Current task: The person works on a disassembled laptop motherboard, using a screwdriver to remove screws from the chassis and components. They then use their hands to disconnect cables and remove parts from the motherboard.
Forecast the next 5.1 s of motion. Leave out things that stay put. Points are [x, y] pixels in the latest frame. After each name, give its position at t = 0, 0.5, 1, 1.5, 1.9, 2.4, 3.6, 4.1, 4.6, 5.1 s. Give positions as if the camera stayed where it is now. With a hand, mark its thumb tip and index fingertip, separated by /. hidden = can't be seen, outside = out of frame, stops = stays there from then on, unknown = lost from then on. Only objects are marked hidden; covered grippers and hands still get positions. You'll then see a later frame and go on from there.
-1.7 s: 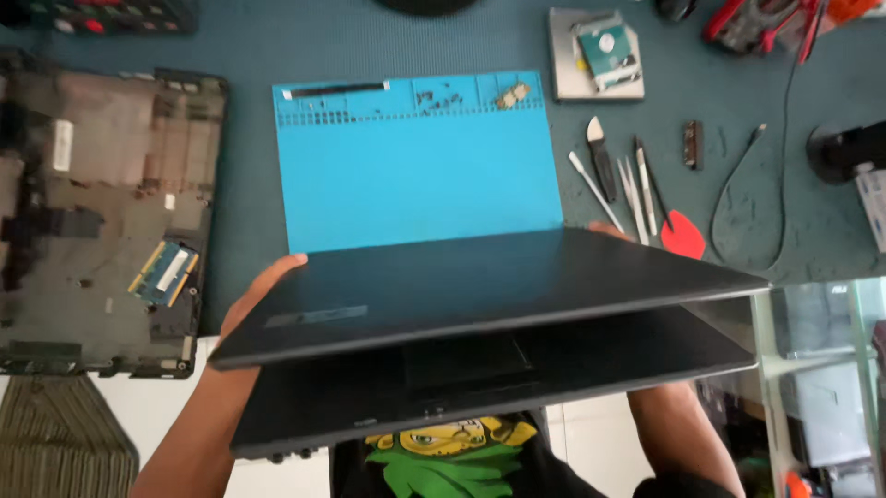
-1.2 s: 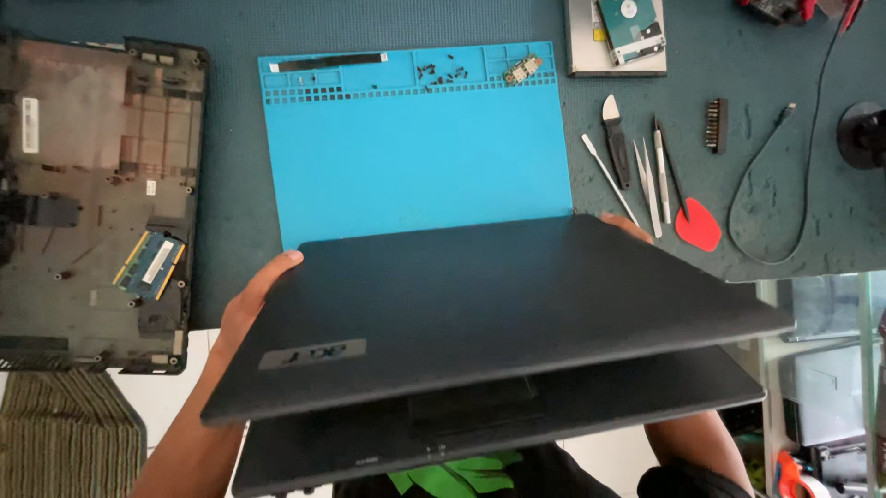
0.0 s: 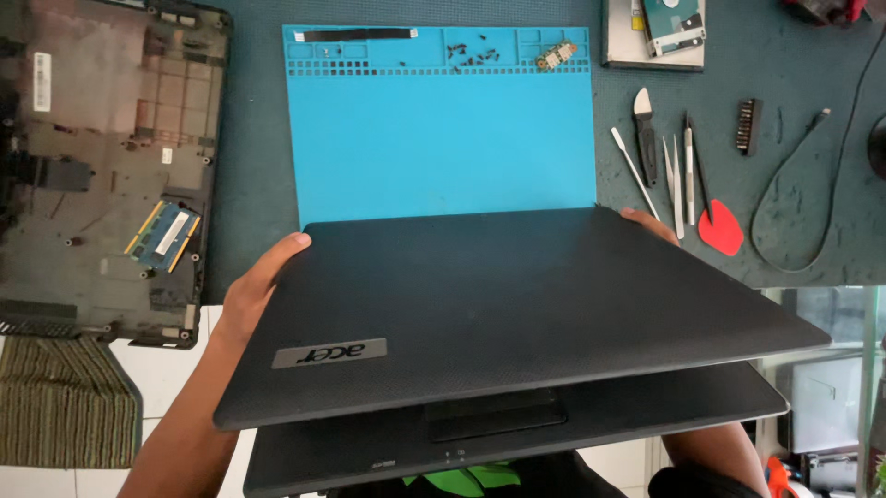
black Acer laptop with exposed motherboard: [491, 329] [491, 323] [497, 320] [506, 318] [507, 315] [505, 279] [440, 181] [429, 184] [424, 189] [424, 193]
left hand: [291, 272]/[309, 244] [273, 272]/[306, 251] [289, 286]/[315, 268] [300, 296]/[319, 283] [297, 293]/[313, 292] [277, 291]/[293, 226] [320, 276]/[281, 174] [306, 286]/[261, 181] [304, 291]/[265, 187] [304, 295]/[272, 231]
right hand: [633, 229]/[617, 225] [624, 220]/[612, 218] [618, 225]/[609, 226] [619, 217]/[612, 220] [620, 217]/[612, 223] [636, 189]/[626, 198] [572, 268]/[584, 177] [562, 271]/[588, 219] [563, 275]/[577, 219] [565, 278]/[588, 224]

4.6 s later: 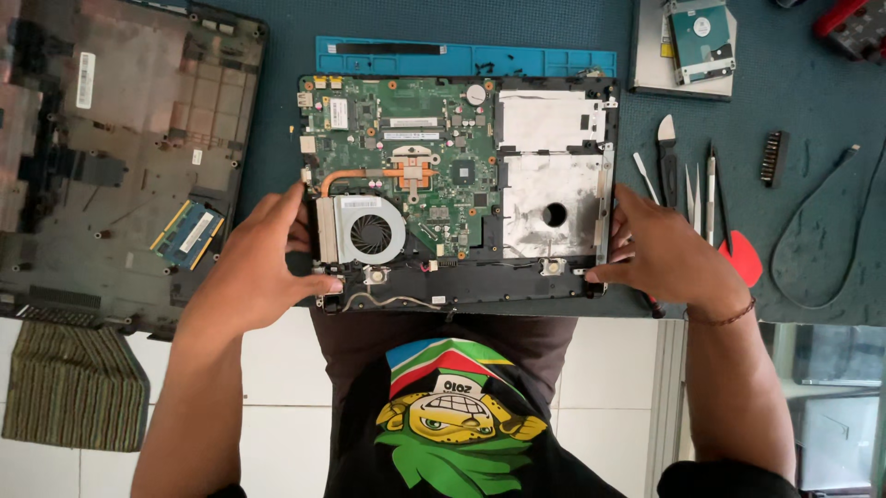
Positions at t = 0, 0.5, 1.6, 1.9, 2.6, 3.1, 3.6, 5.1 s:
black and red screwdriver: [653, 306] [653, 306] [653, 306] [654, 296] [656, 273] [700, 281] [720, 284] [677, 287]
left hand: [337, 287]/[303, 184] [336, 291]/[308, 228] [336, 288]/[297, 183] [327, 290]/[296, 203] [584, 312]/[584, 299] [613, 304]/[604, 282] [593, 299]/[595, 284] [600, 299]/[606, 284]
right hand: [592, 283]/[608, 228] [591, 285]/[617, 233] [593, 283]/[614, 234] [593, 284]/[615, 208] [652, 276]/[675, 270] [676, 279]/[686, 268] [685, 281]/[728, 248] [658, 285]/[649, 263]

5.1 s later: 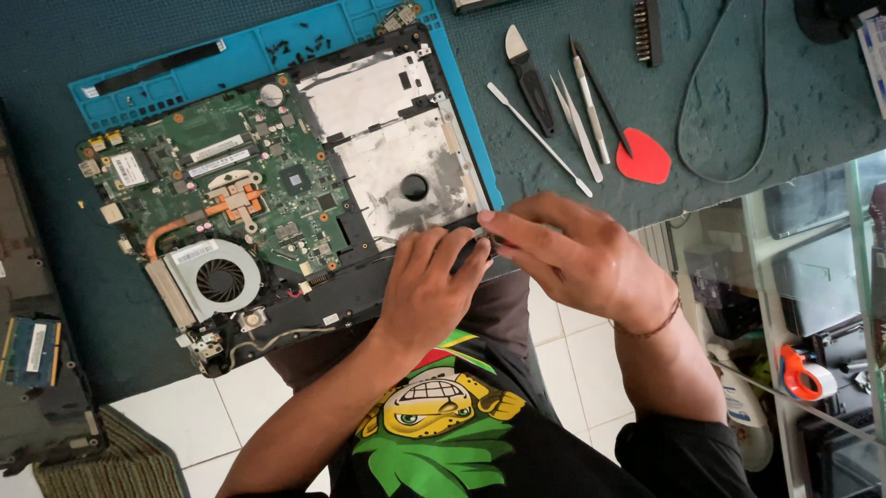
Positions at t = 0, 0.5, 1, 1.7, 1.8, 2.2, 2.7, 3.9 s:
black and red screwdriver: [504, 242] [495, 244] [499, 241] [510, 239] [516, 234] [514, 232] stops
right hand: [501, 240]/[480, 220] [491, 229]/[500, 242] [494, 238]/[516, 252] [496, 230]/[516, 242] [500, 229]/[516, 233] [497, 230]/[515, 232] [506, 220]/[522, 220] [500, 213]/[522, 226]

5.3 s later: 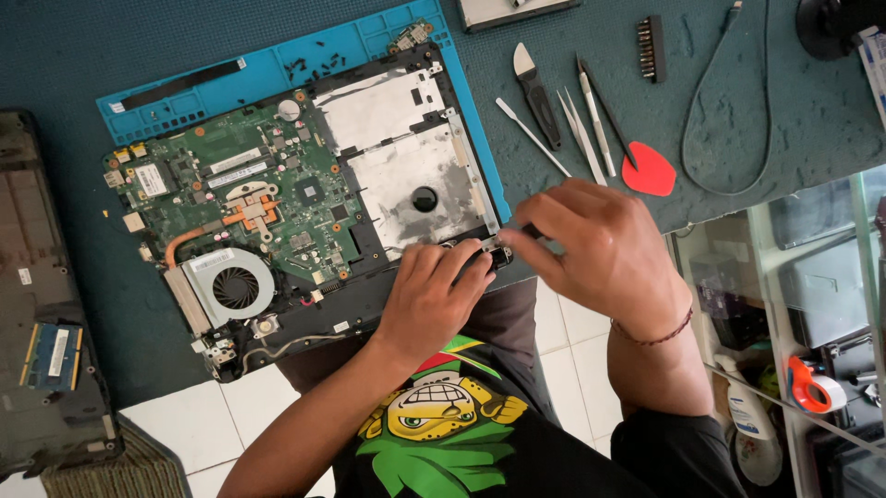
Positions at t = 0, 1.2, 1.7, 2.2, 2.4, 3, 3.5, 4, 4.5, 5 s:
black and red screwdriver: [526, 234] [531, 236] [531, 235] [535, 233] [537, 228] [559, 224] [552, 213] [550, 213] [552, 227] [552, 246]
left hand: [489, 272]/[487, 258] [490, 272]/[488, 256] [489, 272]/[488, 255] [490, 269]/[485, 255] [491, 272]/[487, 256] [493, 279]/[489, 255] [469, 262]/[467, 250] [466, 260]/[465, 253] [479, 259]/[473, 265] [485, 267]/[492, 269]
right hand: [517, 223]/[529, 226] [513, 230]/[522, 229] [510, 228]/[522, 220] [523, 228]/[529, 224] [523, 223]/[532, 216] [546, 226]/[552, 207] [542, 211]/[552, 185] [539, 212]/[552, 183] [535, 216]/[551, 202] [536, 234]/[553, 226]

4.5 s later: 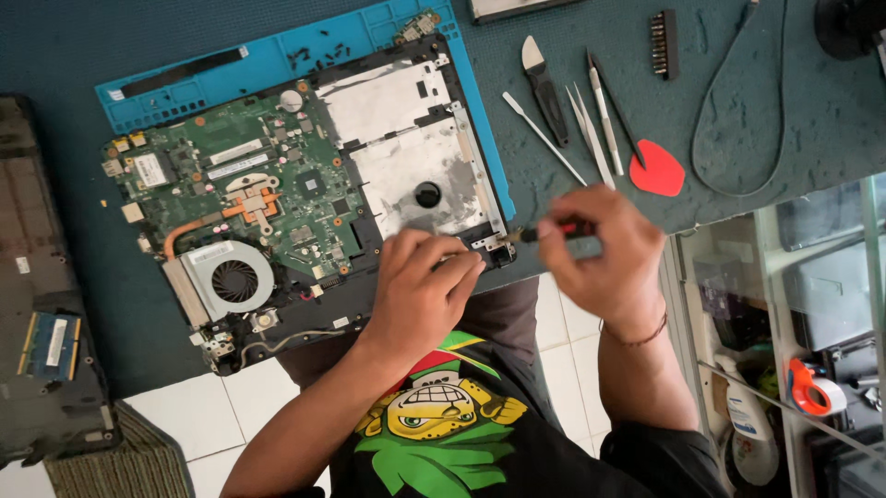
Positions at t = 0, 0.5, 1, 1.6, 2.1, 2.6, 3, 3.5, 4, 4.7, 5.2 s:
black and red screwdriver: [556, 230] [556, 249] [523, 248] [476, 234] [474, 252] [440, 240] [446, 228] [468, 235] [568, 218] [547, 236] [528, 244]
left hand: [481, 260]/[475, 266] [487, 269]/[494, 271] [452, 282]/[454, 276] [390, 272]/[391, 264] [394, 291]/[397, 289] [232, 100]/[232, 137] [234, 96]/[246, 91] [286, 201]/[287, 209] [468, 286]/[458, 274] [486, 272]/[481, 253] [471, 270]/[487, 252]
right hand: [539, 218]/[556, 203] [540, 236]/[558, 229] [511, 227]/[519, 191] [487, 228]/[490, 185] [465, 238]/[463, 196] [409, 236]/[389, 194] [410, 222]/[396, 188] [446, 219]/[443, 178] [542, 217]/[594, 173] [518, 234]/[542, 214] [503, 235]/[514, 226]

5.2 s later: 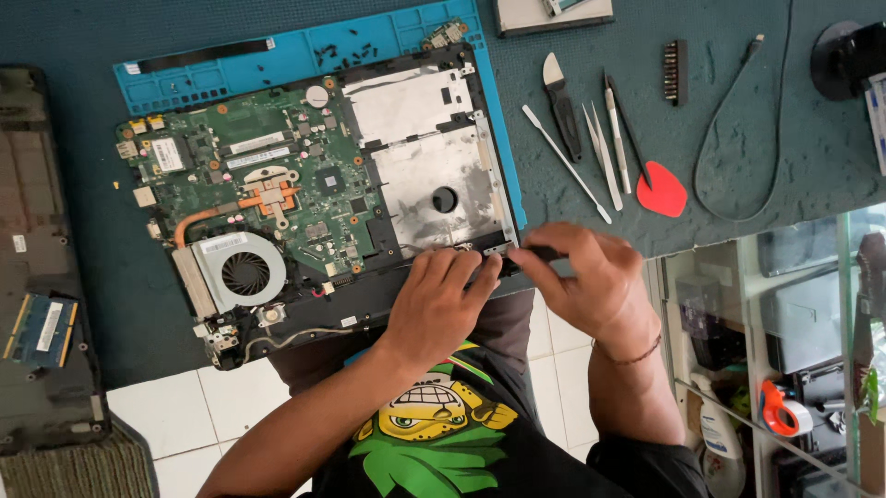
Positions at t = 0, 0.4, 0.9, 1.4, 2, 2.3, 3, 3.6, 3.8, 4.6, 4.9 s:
black and red screwdriver: [545, 253] [522, 254] [524, 259] [529, 259] [539, 264] [539, 272] [540, 278] [535, 265] [537, 273] [541, 262] [542, 267]
left hand: [482, 275]/[498, 258] [477, 275]/[493, 263] [476, 275]/[493, 263] [472, 275]/[496, 259] [489, 281]/[492, 262] [487, 280]/[493, 264] [489, 282]/[489, 281] [494, 284]/[487, 279] [488, 283]/[492, 268] [487, 281]/[499, 265] [493, 282]/[499, 264]
right hand: [521, 243]/[533, 235] [494, 252]/[507, 240] [504, 248]/[514, 259] [506, 247]/[529, 255] [519, 247]/[528, 259] [509, 257]/[521, 261] [513, 266]/[532, 276] [518, 256]/[530, 257] [513, 269]/[532, 271] [520, 259]/[534, 252] [525, 259]/[540, 264]

